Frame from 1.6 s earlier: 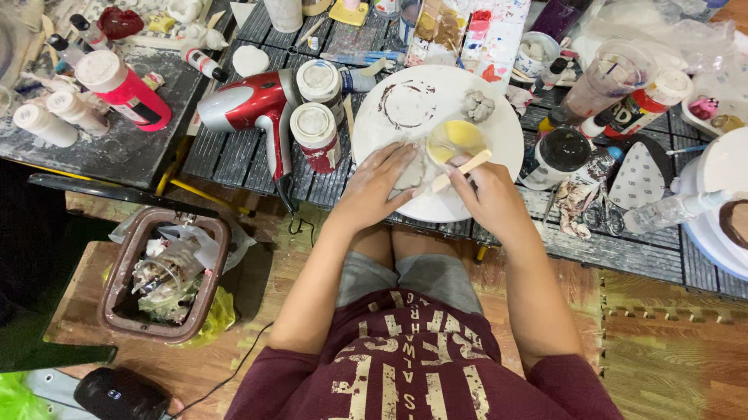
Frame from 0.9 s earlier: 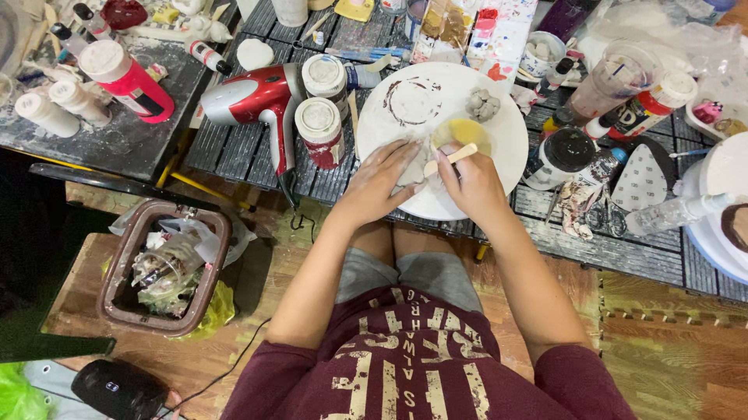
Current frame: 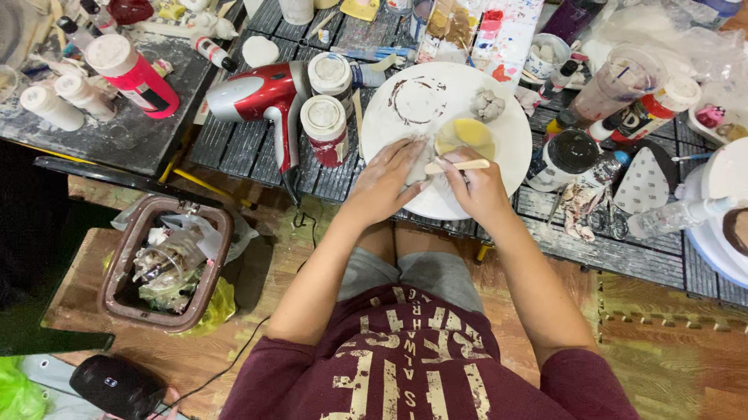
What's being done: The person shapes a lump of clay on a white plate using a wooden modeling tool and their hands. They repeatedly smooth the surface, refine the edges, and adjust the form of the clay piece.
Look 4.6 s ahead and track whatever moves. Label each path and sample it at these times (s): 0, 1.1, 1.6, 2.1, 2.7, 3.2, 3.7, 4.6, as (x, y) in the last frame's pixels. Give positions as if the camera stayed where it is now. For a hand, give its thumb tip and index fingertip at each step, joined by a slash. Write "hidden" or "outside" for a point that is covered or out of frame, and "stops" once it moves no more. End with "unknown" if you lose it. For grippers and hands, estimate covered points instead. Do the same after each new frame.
wooden modeling tool: (457, 166) (477, 161) (462, 164) (463, 155) (461, 164) (477, 161) (483, 155) (464, 166)
left hand: (424, 185)/(423, 138) (419, 181)/(409, 132) (418, 180)/(411, 133) (417, 179)/(410, 134) (416, 180)/(411, 135) (417, 181)/(422, 154) (415, 184)/(393, 122) (424, 180)/(407, 134)
right hand: (444, 166)/(441, 159) (467, 161)/(462, 154) (453, 164)/(448, 159) (454, 162)/(446, 154) (449, 169)/(443, 160) (468, 158)/(460, 152) (472, 154)/(466, 149) (457, 166)/(452, 159)

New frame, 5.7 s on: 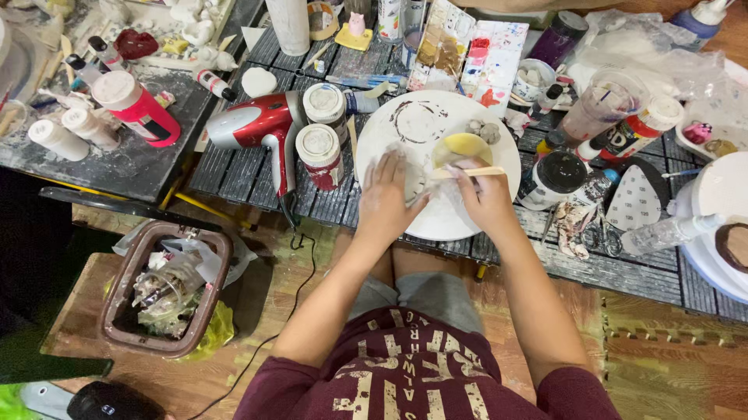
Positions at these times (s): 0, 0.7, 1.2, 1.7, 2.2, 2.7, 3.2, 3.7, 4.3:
wooden modeling tool: (467, 173) (485, 168) (470, 181) (461, 179) (458, 174) (462, 168) (471, 179) (456, 166) (447, 142)
left hand: (428, 195)/(399, 154) (420, 184)/(405, 142) (416, 199)/(411, 159) (407, 189)/(412, 161) (412, 189)/(411, 161) (408, 181)/(412, 160) (411, 190)/(409, 164) (404, 184)/(412, 163) (406, 181)/(411, 161)
right hand: (458, 173)/(452, 166) (476, 167)/(470, 163) (465, 183)/(457, 178) (456, 182)/(448, 177) (450, 177)/(445, 175) (456, 175)/(446, 172) (459, 173)/(467, 179) (446, 171)/(446, 170) (432, 146)/(437, 149)

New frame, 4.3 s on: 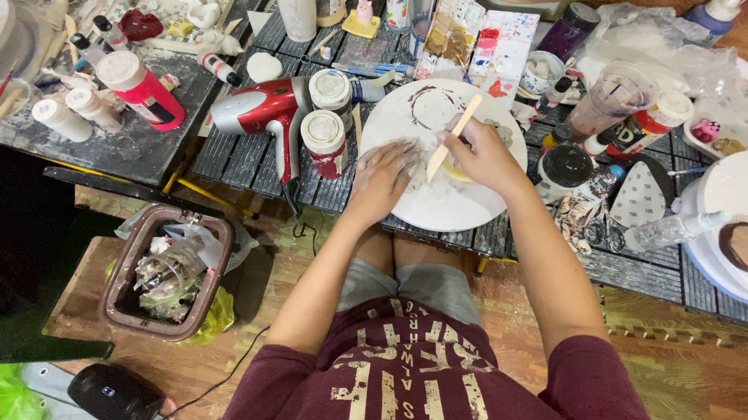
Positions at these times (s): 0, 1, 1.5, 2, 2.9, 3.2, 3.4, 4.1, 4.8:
wooden modeling tool: (453, 136) (433, 142) (449, 165) (459, 158) (446, 142) (443, 141) (449, 139) (452, 157) (463, 160)
left hand: (410, 174)/(416, 155) (409, 176)/(414, 155) (407, 176)/(414, 157) (408, 176)/(415, 156) (407, 174)/(417, 154) (405, 175)/(417, 153) (405, 175)/(416, 153) (408, 173)/(416, 154) (419, 192)/(417, 151)
right hand: (439, 140)/(443, 143) (426, 150)/(425, 151) (441, 176)/(435, 172) (451, 165)/(445, 163) (436, 142)/(442, 149) (438, 140)/(443, 144) (444, 151)/(442, 148) (450, 163)/(447, 159) (454, 162)/(456, 160)

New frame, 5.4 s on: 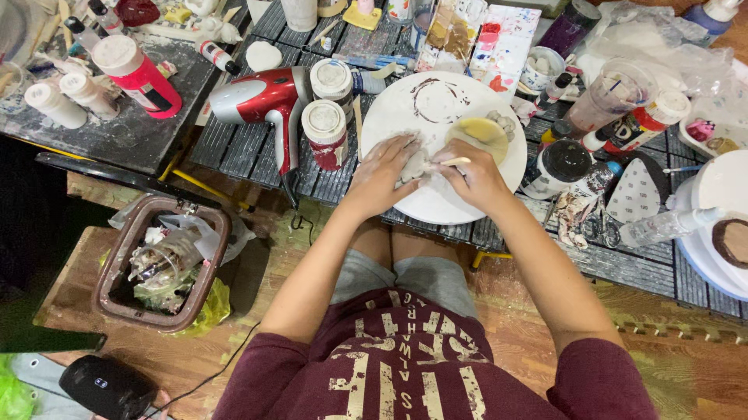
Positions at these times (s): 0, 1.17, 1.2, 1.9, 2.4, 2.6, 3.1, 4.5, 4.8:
wooden modeling tool: (445, 165) (472, 166) (474, 170) (499, 175) (464, 157) (462, 155) (457, 160) (493, 177) (484, 176)
left hand: (419, 184)/(417, 143) (422, 183)/(417, 139) (422, 183)/(418, 138) (417, 176)/(415, 138) (411, 162)/(415, 139) (412, 160)/(414, 139) (413, 159)/(417, 138) (428, 187)/(417, 135) (421, 187)/(414, 141)
right hand: (437, 169)/(435, 164) (455, 165)/(454, 165) (458, 168)/(456, 168) (484, 171)/(479, 169) (452, 165)/(445, 158) (452, 161)/(450, 154) (447, 161)/(446, 154) (481, 174)/(475, 172) (470, 177)/(465, 171)

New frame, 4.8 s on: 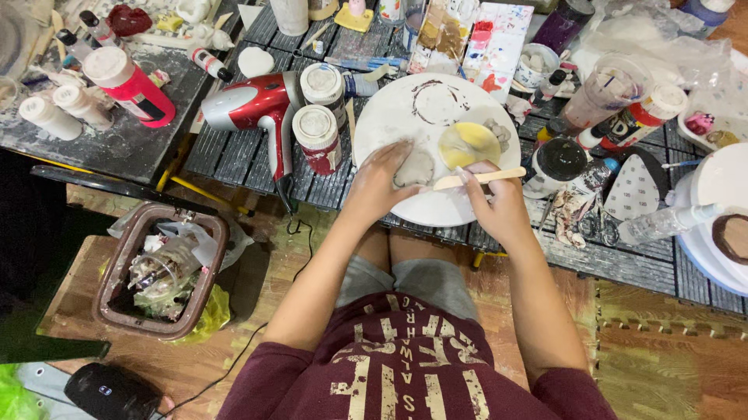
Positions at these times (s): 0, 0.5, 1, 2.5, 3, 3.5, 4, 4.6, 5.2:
wooden modeling tool: (479, 177) (470, 180) (510, 194) (511, 186) (504, 182) (496, 162) (493, 181) (474, 186) (463, 185)
left hand: (418, 190)/(409, 144) (415, 181)/(413, 143) (413, 172)/(408, 134) (427, 181)/(411, 138) (424, 176)/(416, 138) (428, 176)/(409, 129) (421, 186)/(414, 130) (417, 193)/(406, 137) (407, 177)/(407, 140)
right hand: (465, 179)/(461, 173) (457, 180)/(454, 174) (498, 184)/(497, 187) (502, 175)/(495, 178) (501, 171)/(495, 175) (487, 158)/(486, 158) (485, 175)/(481, 174) (468, 183)/(463, 180) (456, 182)/(450, 179)

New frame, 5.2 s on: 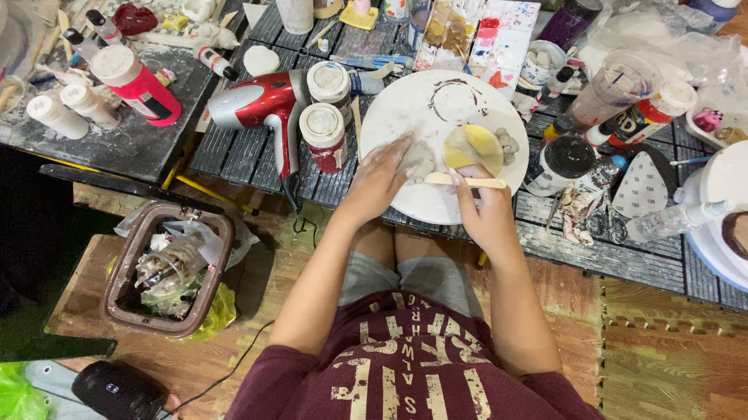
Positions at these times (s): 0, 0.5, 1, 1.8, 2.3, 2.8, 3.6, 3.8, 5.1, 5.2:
wooden modeling tool: (465, 181) (470, 181) (520, 177) (458, 137) stops
flattened gray clay piece: (415, 161) (417, 161) (413, 167) (415, 171) (418, 175) (424, 172) (429, 175) stops
clear cup with yellow sponge: (473, 150) (473, 150) (473, 150) (473, 150) (473, 150) (473, 150) (473, 153) (464, 157) (456, 112) (430, 109)
small rough gray clay lump: (506, 146) (506, 146) (506, 146) (506, 146) (506, 146) (506, 146) (506, 146) (506, 146) (519, 137) (514, 137)
left hand: (409, 175)/(408, 137) (412, 176)/(409, 137) (422, 190)/(394, 130) (400, 201)/(386, 157) (409, 211)/(390, 162) (424, 204)/(400, 160) (435, 198)/(422, 149) (438, 197)/(423, 151) (448, 118)/(443, 84) (423, 112)/(403, 66)
right hand: (458, 178)/(452, 176) (465, 175)/(464, 175) (515, 171)/(519, 170) (418, 204)/(440, 158) (412, 197)/(437, 151) (414, 198)/(438, 147) (483, 171)/(508, 155) (474, 182)/(486, 174) (542, 112)/(526, 113) (537, 114)/(516, 122)

